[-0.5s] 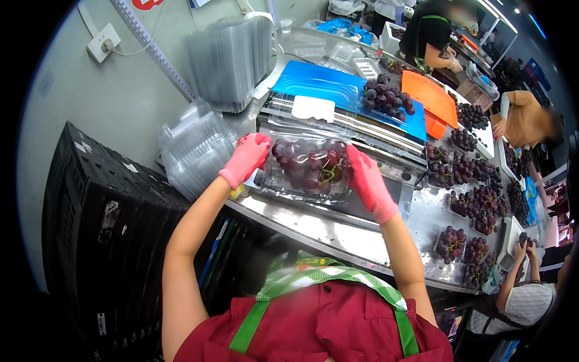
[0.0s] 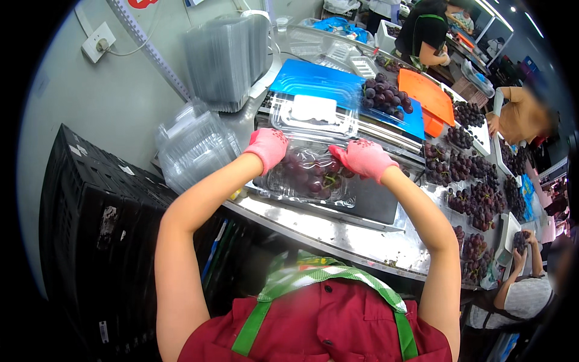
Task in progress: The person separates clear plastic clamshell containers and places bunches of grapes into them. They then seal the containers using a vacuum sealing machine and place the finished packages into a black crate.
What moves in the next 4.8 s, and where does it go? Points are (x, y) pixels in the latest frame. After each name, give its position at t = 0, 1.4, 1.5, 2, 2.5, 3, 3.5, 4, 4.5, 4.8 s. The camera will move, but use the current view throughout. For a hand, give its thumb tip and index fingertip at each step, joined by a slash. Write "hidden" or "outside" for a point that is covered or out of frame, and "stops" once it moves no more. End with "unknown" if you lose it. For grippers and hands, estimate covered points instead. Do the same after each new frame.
clear clamshell of grapes with purple and yellow label: (311, 159) (356, 187) (395, 215) outside outside stops
left hand: (272, 149)/(270, 147) (319, 195)/(307, 204) (371, 232)/(358, 227) (440, 361)/(440, 355) (417, 342)/(413, 339) outside outside/(377, 360) outside outside (446, 342)/(435, 355)
right hand: (332, 147)/(350, 163) (360, 214)/(360, 209) (380, 242)/(381, 238) outside outside outside outside outside outside outside

